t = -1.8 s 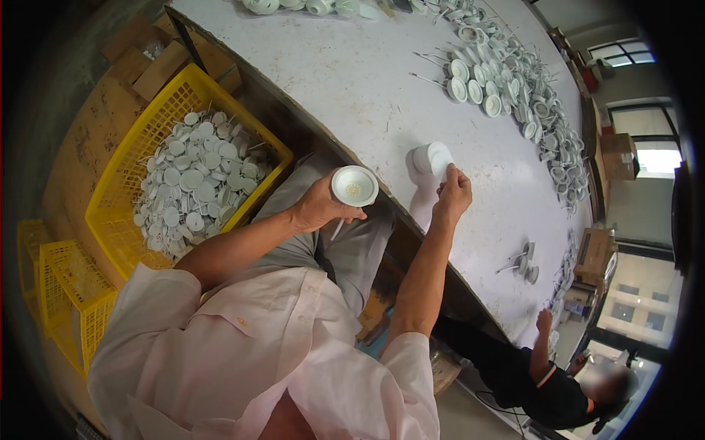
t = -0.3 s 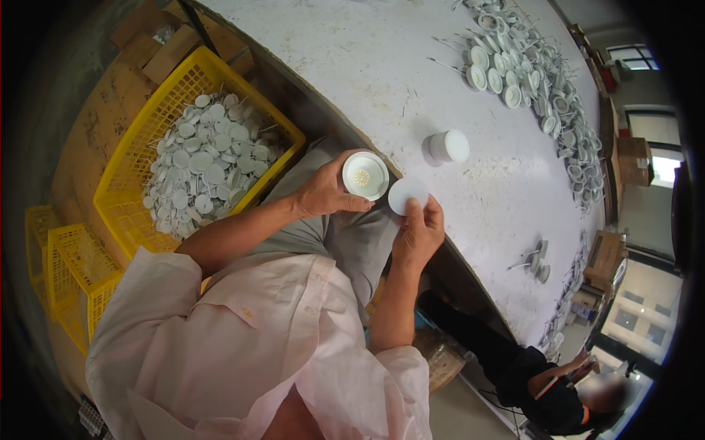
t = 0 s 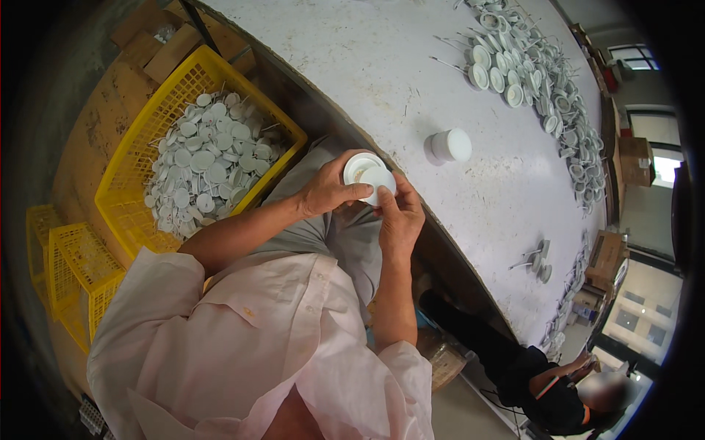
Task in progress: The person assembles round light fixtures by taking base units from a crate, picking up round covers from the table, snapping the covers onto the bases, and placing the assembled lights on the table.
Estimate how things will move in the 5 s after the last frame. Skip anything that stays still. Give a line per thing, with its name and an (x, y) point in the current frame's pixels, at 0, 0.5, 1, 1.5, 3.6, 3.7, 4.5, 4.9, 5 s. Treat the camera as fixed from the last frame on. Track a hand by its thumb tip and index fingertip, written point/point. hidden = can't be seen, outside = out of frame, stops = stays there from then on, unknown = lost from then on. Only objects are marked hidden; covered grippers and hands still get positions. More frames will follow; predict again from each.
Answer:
white round light base with wire: (361, 173) (362, 181) (361, 188) (362, 183) hidden hidden hidden hidden hidden
white round cover disc: (377, 185) (363, 182) (362, 188) (362, 183) hidden hidden hidden hidden hidden
white round light base with wire: (535, 262) (535, 262) (535, 262) (535, 262) (535, 262) (535, 262) (495, 225) (403, 187) (393, 181)
left hand: (370, 187)/(374, 161) (362, 187)/(371, 164) (358, 198)/(367, 176) (364, 190)/(372, 172) (200, 148)/(191, 146) (186, 155)/(176, 152) (385, 229)/(396, 200) (397, 212)/(397, 166) (389, 208)/(389, 161)
right hand: (382, 189)/(392, 175) (387, 179)/(396, 167) (375, 175)/(376, 170) (406, 176)/(402, 177) (504, 224)/(510, 226) (510, 232)/(517, 235) (454, 250)/(453, 254) (404, 222)/(410, 220) (443, 193)/(445, 195)

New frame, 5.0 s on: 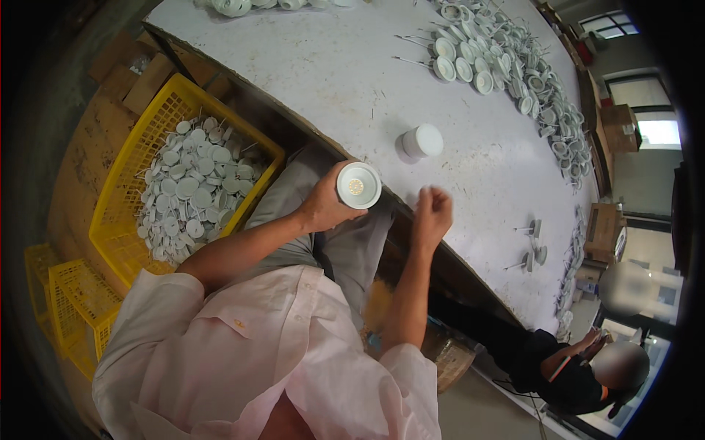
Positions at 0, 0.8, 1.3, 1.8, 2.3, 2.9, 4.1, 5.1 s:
white round light base with wire: (358, 185) (349, 193) (353, 194) (348, 193) (347, 192) (350, 198) hidden hidden
white round cover disc: (428, 139) (423, 173) (401, 196) (385, 199) (349, 193) (349, 199) hidden hidden
white round light base with wire: (528, 261) (528, 261) (528, 261) (528, 261) (528, 261) (528, 261) (502, 218) (390, 186)
left hand: (366, 212)/(360, 166) (358, 221)/(355, 173) (361, 221)/(357, 172) (355, 218)/(353, 171) (352, 211)/(354, 176) (350, 205)/(356, 181) (151, 181)/(150, 180) (375, 219)/(379, 190)
right hand: (421, 190)/(423, 192) (429, 183)/(424, 184) (409, 200)/(406, 203) (395, 202)/(391, 203) (361, 200)/(366, 203) (360, 200)/(367, 210) (479, 252)/(480, 252) (389, 242)/(388, 244)

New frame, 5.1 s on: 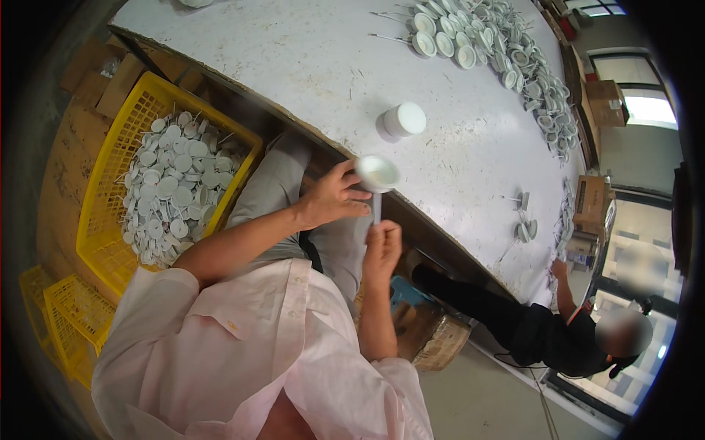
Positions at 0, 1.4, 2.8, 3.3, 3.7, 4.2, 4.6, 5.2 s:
white round light base with wire: (377, 173) (336, 183) (345, 190) (253, 144) hidden hidden hidden hidden
white round cover disc: (411, 117) (399, 165) (339, 185) (230, 149) hidden hidden hidden hidden
white round light base with wire: (523, 201) (523, 201) (523, 201) (523, 201) hidden hidden hidden (309, 154)
left hand: (362, 205)/(364, 174) (345, 205)/(342, 159) (333, 189)/(341, 162) (220, 142)/(230, 137) (165, 174)/(160, 168) (143, 209)/(139, 210) (287, 187)/(282, 140) (324, 178)/(318, 137)
right hand: (378, 227)/(377, 229) (401, 173)/(403, 169) (346, 183)/(354, 182) (490, 187)/(495, 191) (302, 24)/(309, 21) (226, 44)/(231, 31) (388, 186)/(399, 172) (410, 145)/(414, 156)

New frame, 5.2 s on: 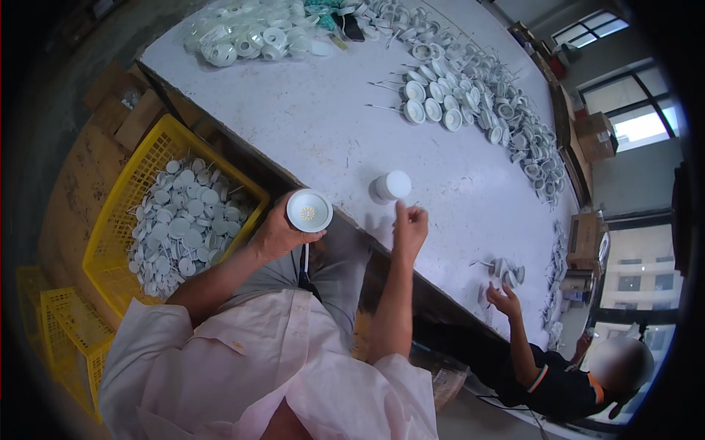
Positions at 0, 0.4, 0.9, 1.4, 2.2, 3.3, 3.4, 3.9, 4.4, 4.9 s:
white round light base with wire: (308, 211) (307, 215) (318, 216) (333, 220) (330, 225) (326, 229) (326, 225) (200, 196) hidden hidden
white round cover disc: (399, 184) (399, 187) (396, 207) (343, 228) (339, 233) (333, 238) (334, 233) (196, 195) hidden hidden
white round light base with wire: (499, 267) (499, 267) (499, 267) (499, 267) (499, 267) (499, 267) (499, 267) (502, 263) (474, 255) (354, 239)
left hand: (319, 235)/(315, 200) (317, 240)/(312, 207) (328, 245)/(327, 209) (342, 253)/(345, 208) (337, 237)/(342, 212) (334, 240)/(338, 218) (337, 238)/(339, 216) (191, 189)/(192, 186) (210, 217)/(211, 213) (357, 254)/(354, 210)
right hand: (395, 206)/(399, 215) (411, 190)/(409, 200) (396, 214)/(398, 211) (349, 229)/(356, 230) (343, 230)/(352, 239) (340, 235)/(346, 246) (345, 233)/(349, 243) (481, 259)/(483, 269) (451, 273)/(449, 277) (345, 274)/(352, 273)

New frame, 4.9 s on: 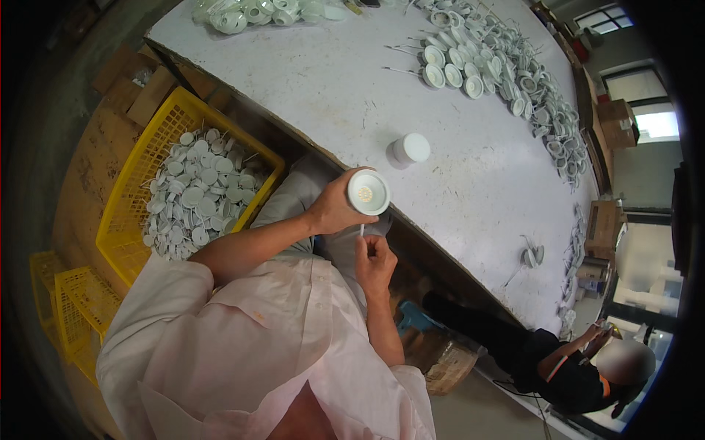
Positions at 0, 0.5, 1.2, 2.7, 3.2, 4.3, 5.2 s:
white round light base with wire: (368, 192) (329, 187) (340, 186) (345, 191) (271, 153) hidden hidden
white round cover disc: (416, 146) (417, 147) (402, 179) (347, 191) (259, 153) hidden hidden
white round light base with wire: hidden hidden hidden (511, 242) (511, 242) (330, 185) (334, 192)
white round cover disc: hidden hidden hidden (417, 148) (417, 148) (419, 149) (433, 173)
left hand: (373, 218)/(370, 172) (352, 210)/(345, 159) (355, 210)/(351, 162) (347, 198)/(353, 171) (251, 147)/(258, 143) (338, 210)/(329, 168) (339, 216)/(333, 176)
right hand: (361, 240)/(367, 240) (426, 152)/(425, 164) (411, 181)/(410, 184) (356, 189)/(365, 200) (487, 225)/(493, 233) (421, 164)/(419, 177) (439, 180)/(435, 181)

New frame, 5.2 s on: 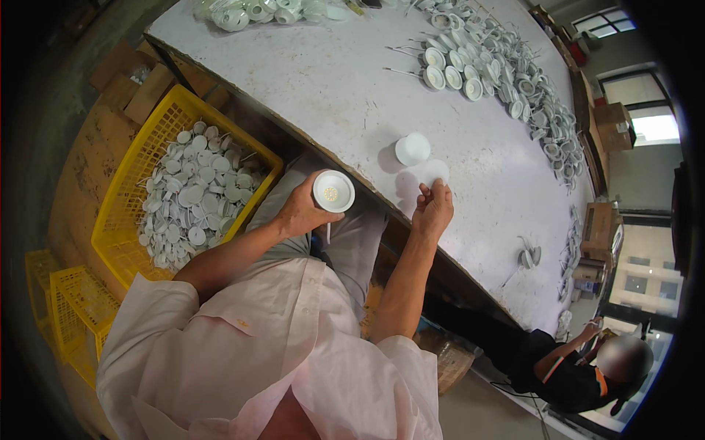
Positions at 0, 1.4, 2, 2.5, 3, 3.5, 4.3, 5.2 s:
white round light base with wire: (333, 191) (353, 204) (354, 206) (342, 204) (194, 174) hidden hidden hidden
white round cover disc: (433, 174) (360, 204) (362, 204) (353, 203) (182, 175) hidden hidden hidden
white round light base with wire: (525, 258) (525, 258) (525, 258) (525, 258) (527, 261) (498, 244) (334, 194) (343, 189)
white round cover disc: (415, 147) (415, 147) (415, 147) (415, 147) (415, 147) (415, 147) (415, 148) (349, 189)
left hand: (340, 215)/(334, 175) (364, 199)/(370, 186) (366, 204)/(370, 186) (352, 204)/(357, 184) (182, 170)/(176, 169) (210, 185)/(211, 179) (344, 219)/(337, 174) (349, 213)/(354, 173)
right hand: (439, 180)/(435, 182) (364, 204)/(374, 212) (369, 204)/(378, 216) (374, 208)/(379, 216) (510, 273)/(512, 277) (464, 256)/(465, 257) (419, 154)/(414, 171) (363, 217)/(363, 192)

